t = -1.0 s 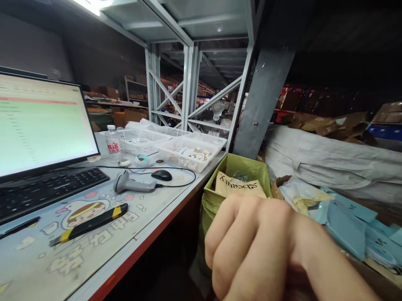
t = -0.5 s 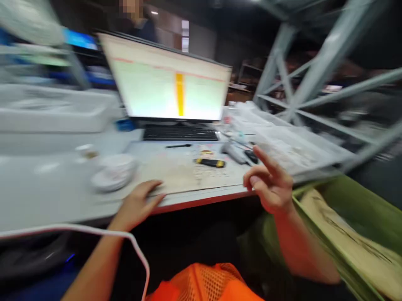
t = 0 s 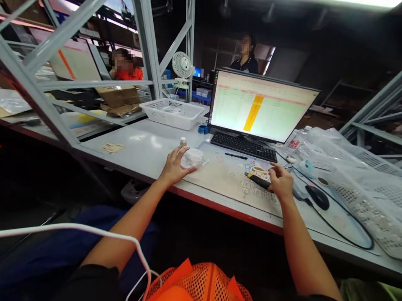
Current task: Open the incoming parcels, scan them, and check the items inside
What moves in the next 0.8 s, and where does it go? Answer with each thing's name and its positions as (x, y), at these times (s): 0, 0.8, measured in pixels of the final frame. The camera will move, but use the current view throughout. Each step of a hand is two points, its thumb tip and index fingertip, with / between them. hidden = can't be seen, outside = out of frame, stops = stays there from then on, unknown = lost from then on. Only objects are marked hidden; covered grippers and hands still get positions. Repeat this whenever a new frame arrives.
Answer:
round white compact case: (194, 156) (215, 162)
round white compact case: (190, 163) (216, 171)
left hand: (194, 168)/(188, 150) (216, 173)/(212, 160)
right hand: (270, 169)/(268, 163) (222, 161)/(220, 157)

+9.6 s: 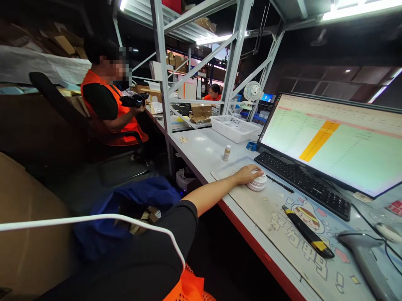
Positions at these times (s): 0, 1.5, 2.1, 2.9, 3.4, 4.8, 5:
round white compact case: (258, 176) (256, 174) (256, 174) (256, 174) (256, 174) (263, 164) (263, 160)
grey barcode scanner: (367, 263) (367, 263) (367, 263) (351, 252) (349, 258) stops
black computer mouse: hidden (280, 173) outside outside outside outside outside
left hand: (263, 172)/(262, 172) (256, 158)/(257, 166) (259, 157)/(258, 167) (260, 159)/(259, 167) (261, 159)/(259, 168) (266, 175)/(266, 155) (262, 159)/(266, 154)

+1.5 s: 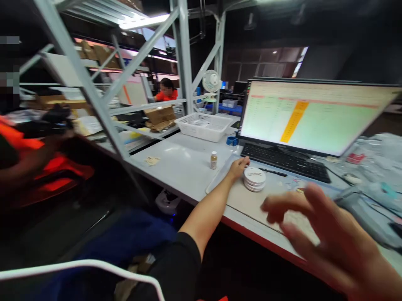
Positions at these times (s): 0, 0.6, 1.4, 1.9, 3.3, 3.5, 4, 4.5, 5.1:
round white compact case: (254, 175) (254, 175) (254, 175) (254, 175) (261, 163) (260, 159) (258, 163) (263, 170) (263, 174)
grey barcode scanner: (367, 216) (367, 216) (345, 211) (342, 215) (342, 215) (342, 215) (339, 201) (341, 193) (314, 190)
black computer mouse: (397, 230) outside outside outside outside outside outside stops
left hand: (247, 157)/(250, 164) (252, 156)/(251, 164) (254, 157)/(251, 164) (254, 157)/(252, 165) (268, 175)/(259, 152) (262, 160)/(258, 151) (264, 163)/(258, 158) (267, 173)/(265, 159) (267, 176)/(263, 163)
right hand: (286, 219)/(280, 192) (396, 228)/(398, 219) (345, 222)/(355, 205) outside (397, 237)/outside outside (329, 205)/(342, 207) (333, 200)/(337, 207) (311, 200)/(314, 199)

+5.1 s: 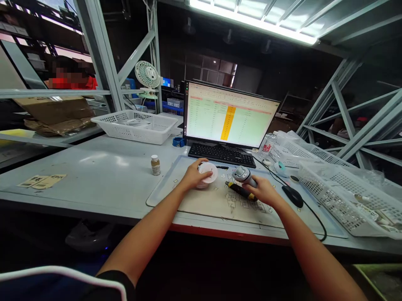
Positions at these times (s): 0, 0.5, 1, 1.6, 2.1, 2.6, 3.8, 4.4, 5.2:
round white compact case: (208, 172) (198, 166) (200, 172) (202, 169) (201, 174) stops
small bottle with white cap: (156, 165) (156, 165) (156, 165) (156, 165) (165, 159) (175, 153) (222, 161) (180, 152) (182, 160)
grey barcode scanner: (244, 176) (256, 179) (267, 186) (267, 186) (267, 186) (261, 178) (261, 179) (256, 183) (262, 190)
left hand: (211, 173)/(207, 162) (199, 162)/(197, 158) (199, 167)/(200, 162) (208, 175)/(205, 162) (177, 151)/(168, 141) (182, 150)/(177, 149) (228, 160)/(223, 158) (188, 152)/(183, 153) (191, 160)/(186, 161)
right hand: (243, 186)/(246, 184) (254, 185)/(259, 181) (239, 160)/(239, 156) (228, 171)/(227, 167) (233, 167)/(231, 164) (259, 185)/(262, 181) (254, 190)/(250, 187) (255, 188)/(260, 180) (289, 195)/(289, 187)

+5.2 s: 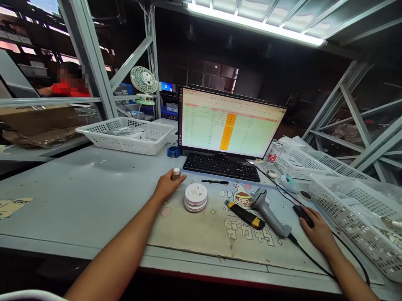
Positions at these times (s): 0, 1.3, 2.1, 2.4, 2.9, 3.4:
left hand: (185, 175)/(180, 175) (241, 170)/(240, 167) (257, 181)/(252, 173) (252, 175)/(251, 170) (148, 162)/(149, 164) (181, 186)/(177, 180)

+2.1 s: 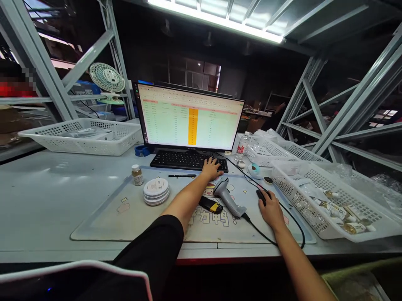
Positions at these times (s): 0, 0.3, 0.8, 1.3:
left hand: (223, 172)/(221, 166) (209, 166)/(209, 162) (99, 162)/(104, 164) (144, 183)/(140, 178)

